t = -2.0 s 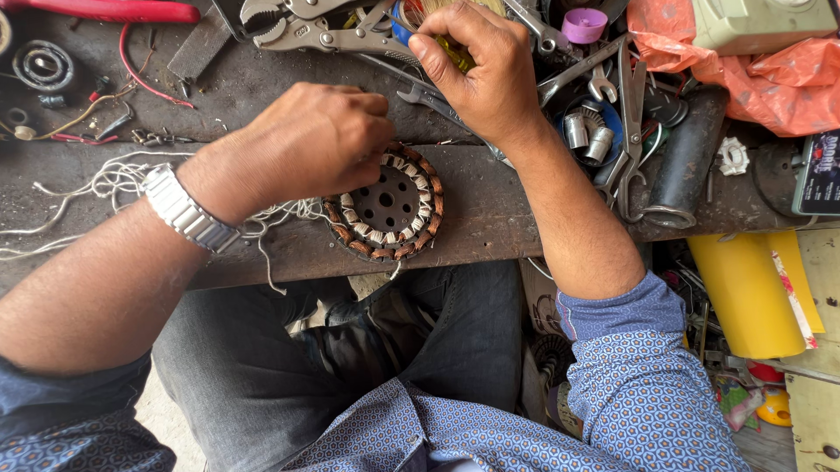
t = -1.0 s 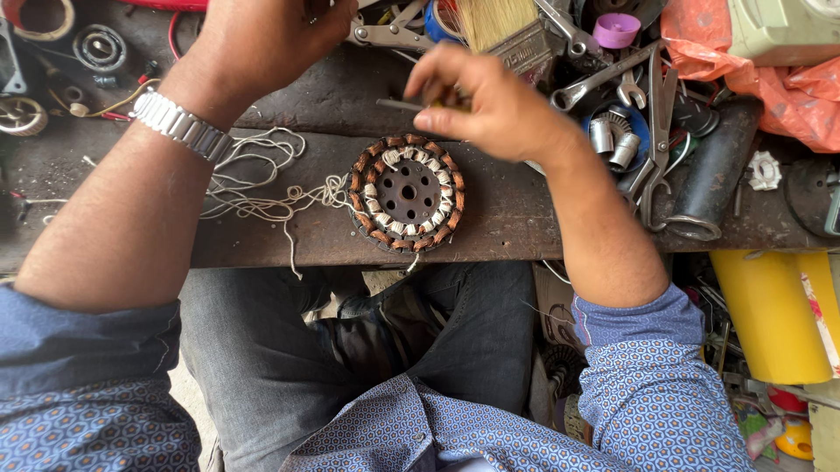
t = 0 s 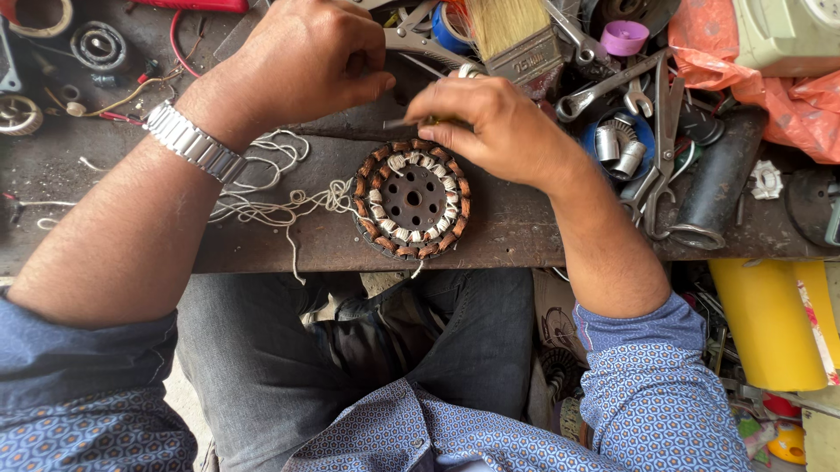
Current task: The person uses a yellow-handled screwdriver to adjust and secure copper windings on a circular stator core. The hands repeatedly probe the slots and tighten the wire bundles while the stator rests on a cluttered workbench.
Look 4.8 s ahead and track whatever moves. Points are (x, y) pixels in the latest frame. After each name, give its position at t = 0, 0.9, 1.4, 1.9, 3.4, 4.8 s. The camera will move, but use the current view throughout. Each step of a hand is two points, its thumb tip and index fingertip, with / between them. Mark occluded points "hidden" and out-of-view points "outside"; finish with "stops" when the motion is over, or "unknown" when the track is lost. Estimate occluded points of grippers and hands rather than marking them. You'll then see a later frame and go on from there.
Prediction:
yellow-handled screwdriver: (437, 119) (444, 134) (448, 112) (460, 105) (450, 128) (475, 153)
left hand: (382, 84)/(366, 70) (382, 176)/(386, 155) (391, 159)/(393, 149) (409, 157)/(404, 149) (394, 104)/(386, 91) (412, 172)/(416, 142)
right hand: (420, 132)/(409, 117) (405, 158)/(425, 134) (419, 131)/(431, 112) (427, 118)/(435, 104) (414, 127)/(433, 128) (471, 165)/(470, 147)

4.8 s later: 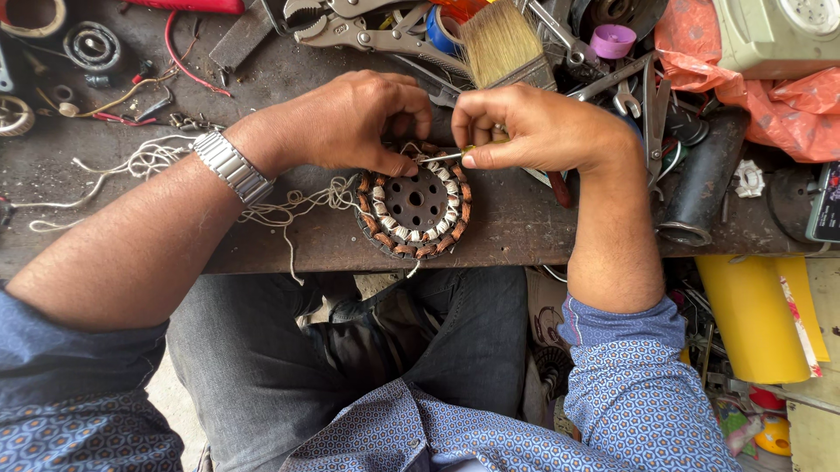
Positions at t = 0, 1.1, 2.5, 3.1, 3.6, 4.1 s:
yellow-handled screwdriver: (470, 152) (474, 92) (470, 199) (459, 207) (462, 211) (462, 202)
left hand: (408, 171)/(411, 141) (412, 167)/(404, 151) (385, 59)/(383, 47) (394, 57)/(386, 53) (405, 90)/(398, 78) (416, 145)/(407, 127)
right hand: (466, 164)/(465, 146) (455, 102)/(459, 86) (460, 193)/(463, 177) (446, 196)/(451, 183) (445, 193)/(450, 182) (454, 192)/(457, 180)

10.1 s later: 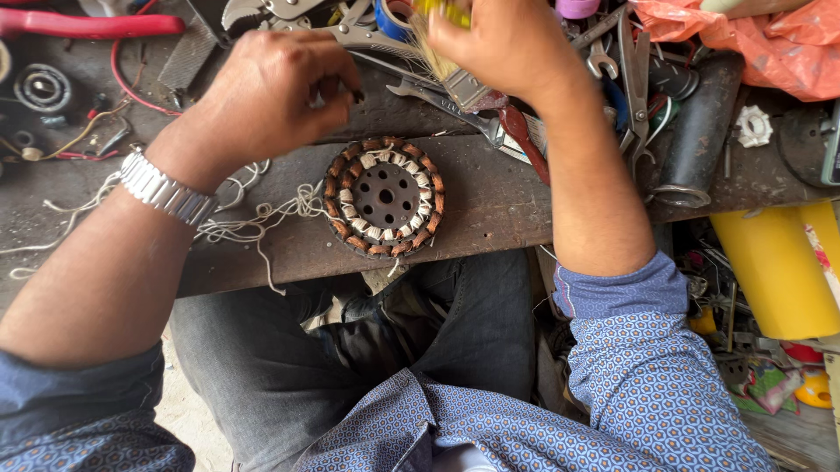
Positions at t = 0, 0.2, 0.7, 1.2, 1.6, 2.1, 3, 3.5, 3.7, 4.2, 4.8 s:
yellow-handled screwdriver: hidden (426, 95) (416, 107) (392, 93) (374, 67) (365, 75) (365, 80) (359, 83) stops
left hand: (335, 97)/(341, 91) (317, 72)/(317, 64) (331, 81)/(316, 75) (334, 87)/(322, 77) (364, 101)/(362, 92) (366, 117)/(355, 106) (369, 121)/(353, 112) (367, 114)/(348, 115) (366, 113)/(348, 118) (367, 117)/(349, 126) (362, 128)/(355, 122)

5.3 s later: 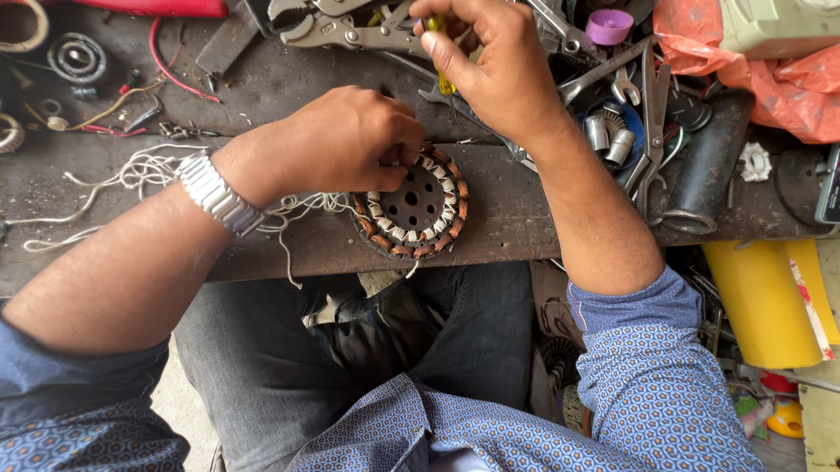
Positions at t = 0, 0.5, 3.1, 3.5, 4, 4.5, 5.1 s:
yellow-handled screwdriver: (445, 72) (458, 41) (458, 83) (493, 84) (460, 74) (430, 87) (439, 90)
right hand: (427, 38)/(417, 12) (437, 10)/outside (434, 44)/(430, 31) (450, 37)/(447, 41) (435, 34)/(434, 25) (407, 77)/(418, 60) (424, 72)/(439, 65)

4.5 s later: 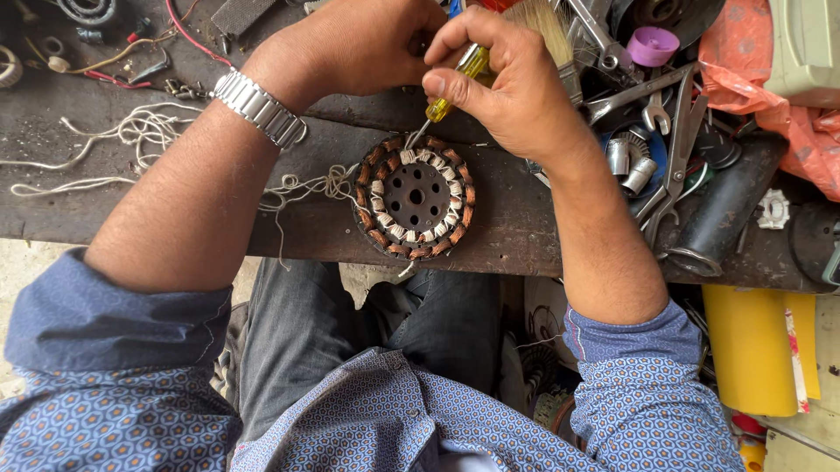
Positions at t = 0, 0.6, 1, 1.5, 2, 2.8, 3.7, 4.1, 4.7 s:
yellow-handled screwdriver: (448, 97) (456, 101) (455, 100) (463, 106) (501, 73) (462, 96) (511, 26) (458, 101) (440, 83)
left hand: (442, 80)/(432, 57) (445, 80)/(426, 57) (444, 81)/(423, 61) (433, 89)/(425, 72) (422, 94)/(426, 84) (398, 108)/(398, 98) outside/(398, 0) outside/(402, 0) (431, 8)/outside
right hand: (425, 84)/(439, 67) (444, 81)/(459, 76) (434, 86)/(457, 79) (430, 88)/(475, 76) (474, 40)/(495, 41) (445, 82)/(471, 67) (477, 23)/(500, 19) (436, 92)/(458, 87) (433, 82)/(441, 47)

